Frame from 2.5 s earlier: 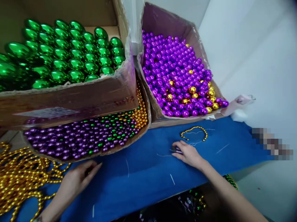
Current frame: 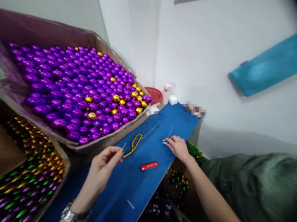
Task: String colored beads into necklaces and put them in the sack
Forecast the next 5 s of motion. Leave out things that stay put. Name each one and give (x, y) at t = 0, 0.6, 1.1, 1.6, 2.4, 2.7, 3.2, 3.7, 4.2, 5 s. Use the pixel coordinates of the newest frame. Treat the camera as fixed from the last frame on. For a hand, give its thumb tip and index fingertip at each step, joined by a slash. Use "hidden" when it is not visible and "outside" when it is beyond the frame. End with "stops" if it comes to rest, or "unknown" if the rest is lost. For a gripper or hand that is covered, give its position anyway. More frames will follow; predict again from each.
short gold bead strand on thread: (138, 142) (133, 145) (131, 146) (129, 148) (127, 148) (127, 149) (127, 149) (126, 150) stops
pink thread snips: (167, 142) (165, 152) stops
long beading needle: (170, 132) hidden hidden (130, 167) (126, 173) (126, 173) (126, 174) (126, 176) stops
left hand: (123, 153)/(123, 152) (119, 166)/(121, 166) (115, 168)/(118, 168) (113, 173)/(116, 173) (113, 175)/(116, 176) stops
right hand: (166, 144)/(165, 140) (165, 141)/(164, 137) (164, 140)/(164, 137) (132, 175)/(128, 176) (127, 179)/(122, 180) (126, 179)/(122, 180) (125, 180)/(121, 182) (124, 181)/(120, 183) stops

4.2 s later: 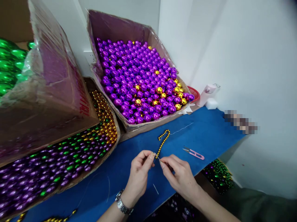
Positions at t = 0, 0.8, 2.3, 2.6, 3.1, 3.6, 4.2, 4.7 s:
short gold bead strand on thread: (167, 138) (167, 137) (167, 137) (167, 137) (167, 138) (170, 133) (187, 131) (182, 137)
long beading needle: (160, 160) (159, 160) (158, 161) (158, 161) (157, 164) (188, 133) (264, 56) (166, 100)
left hand: (154, 155)/(155, 158) (154, 155)/(155, 157) (155, 156)/(155, 157) (155, 157)/(156, 158) (156, 154)/(155, 160) (149, 138)/(148, 143) (155, 148)/(154, 154) (130, 169)/(134, 172)
right hand: (164, 164)/(159, 165) (163, 164)/(158, 164) (161, 166)/(158, 167) (161, 166)/(157, 167) (160, 167)/(156, 170) (185, 129)/(181, 119) (223, 65)/(217, 55) (162, 120)/(157, 118)

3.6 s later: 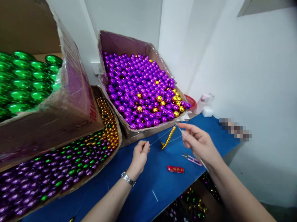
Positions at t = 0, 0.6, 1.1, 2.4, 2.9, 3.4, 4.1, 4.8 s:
short gold bead strand on thread: (169, 139) (185, 137) (181, 143) stops
long beading needle: (186, 138) (235, 81) (166, 108) (109, 169) (122, 168) (136, 167) (144, 153) (156, 143)
small green bead: hidden hidden hidden hidden (96, 162) (112, 156) (145, 155) (161, 153)
left hand: (150, 143)/(149, 148) (156, 152)/(155, 158) (133, 171)/(136, 175) (79, 157)/(88, 158) (94, 163)/(100, 155) (111, 155)/(114, 150) (128, 137)/(131, 127) (144, 111)/(145, 107)
right hand: (183, 133)/(179, 125) (209, 84)/(204, 77) (163, 125)/(158, 123) (117, 180)/(116, 182) (137, 179)/(131, 177) (153, 175)/(146, 171) (156, 164)/(152, 166) (166, 160)/(160, 156)

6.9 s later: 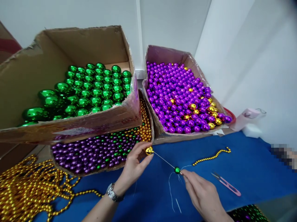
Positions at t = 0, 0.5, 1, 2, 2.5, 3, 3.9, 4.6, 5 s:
long beading needle: (167, 162) (166, 167) (165, 169) (165, 171) (166, 172) (166, 171) (159, 165) stops
small green bead: (177, 170) (172, 172) (171, 174) (170, 176) (171, 176) (170, 175) stops
large gold bead: (149, 150) (153, 158) (152, 161) (152, 161) (153, 162) (154, 163) (163, 169) (162, 169) (161, 169)
small purple bead: hidden hidden hidden hidden hidden hidden hidden (133, 149) (145, 155)
left hand: (151, 155)/(153, 145) (153, 159)/(153, 145) (157, 165)/(152, 149) (156, 164)/(155, 154) (157, 165)/(155, 154) (160, 169)/(158, 156) (118, 156)/(121, 152) (133, 150)/(136, 146) (144, 154)/(147, 152)
right hand: (187, 180)/(180, 172) (181, 181)/(174, 175) (179, 181)/(173, 176) (177, 183)/(171, 179) (179, 184)/(172, 180) (177, 183)/(171, 178) (177, 184)/(172, 179) (176, 183)/(170, 181) (175, 184)/(169, 179)

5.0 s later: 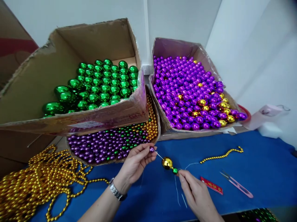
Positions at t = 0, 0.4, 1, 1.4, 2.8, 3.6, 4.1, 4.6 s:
long beading needle: (163, 159) (164, 160) (171, 167) (171, 156) hidden hidden (160, 165) (160, 165)
small green bead: (175, 171) (176, 172) (173, 169) hidden hidden (189, 155) stops
large gold bead: (167, 163) (168, 164) (167, 163) (173, 163) hidden (193, 162) stops
small purple bead: (152, 149) (151, 149) (163, 160) hidden hidden hidden (187, 175) (187, 175)
large green bead: hidden hidden hidden hidden (59, 87) outside (137, 150) (138, 151)
left hand: (151, 148)/(154, 146) (150, 147)/(152, 146) (163, 157)/(163, 157) (167, 154)/(170, 153) (63, 95)/(64, 87) (41, 69)/outside (132, 144)/(139, 142) (134, 146)/(140, 142)
right hand: (182, 179)/(176, 174) (183, 180)/(176, 175) (178, 173)/(176, 172) (177, 164)/(171, 158) unknown

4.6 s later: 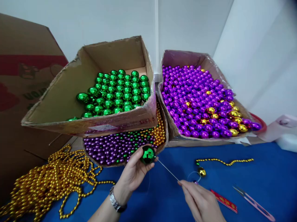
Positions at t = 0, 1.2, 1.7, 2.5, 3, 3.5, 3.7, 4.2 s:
long beading needle: (169, 171) (168, 169) (172, 159) (171, 159) (172, 161) (172, 161) (184, 174) (189, 157)
large green bead: (148, 155) (173, 174) (179, 169) (177, 166) (179, 169) (179, 169) (176, 168) (186, 172)
small gold bead: hidden hidden hidden (163, 145) (164, 148) (164, 149) (171, 158) (186, 162)
left hand: (144, 150)/(150, 146) (168, 172)/(169, 157) (161, 139)/(164, 140) (162, 144)/(164, 143) (164, 148)/(164, 146) (164, 148)/(164, 147) (171, 156)/(171, 155) (192, 150)/(193, 153)
right hand: (187, 191)/(179, 184) (185, 185)/(180, 191) (191, 182)/(187, 188) (189, 182)/(183, 181) (191, 183)/(185, 181) (192, 183)/(187, 181) (189, 180)/(184, 175) (191, 167)/(184, 161)

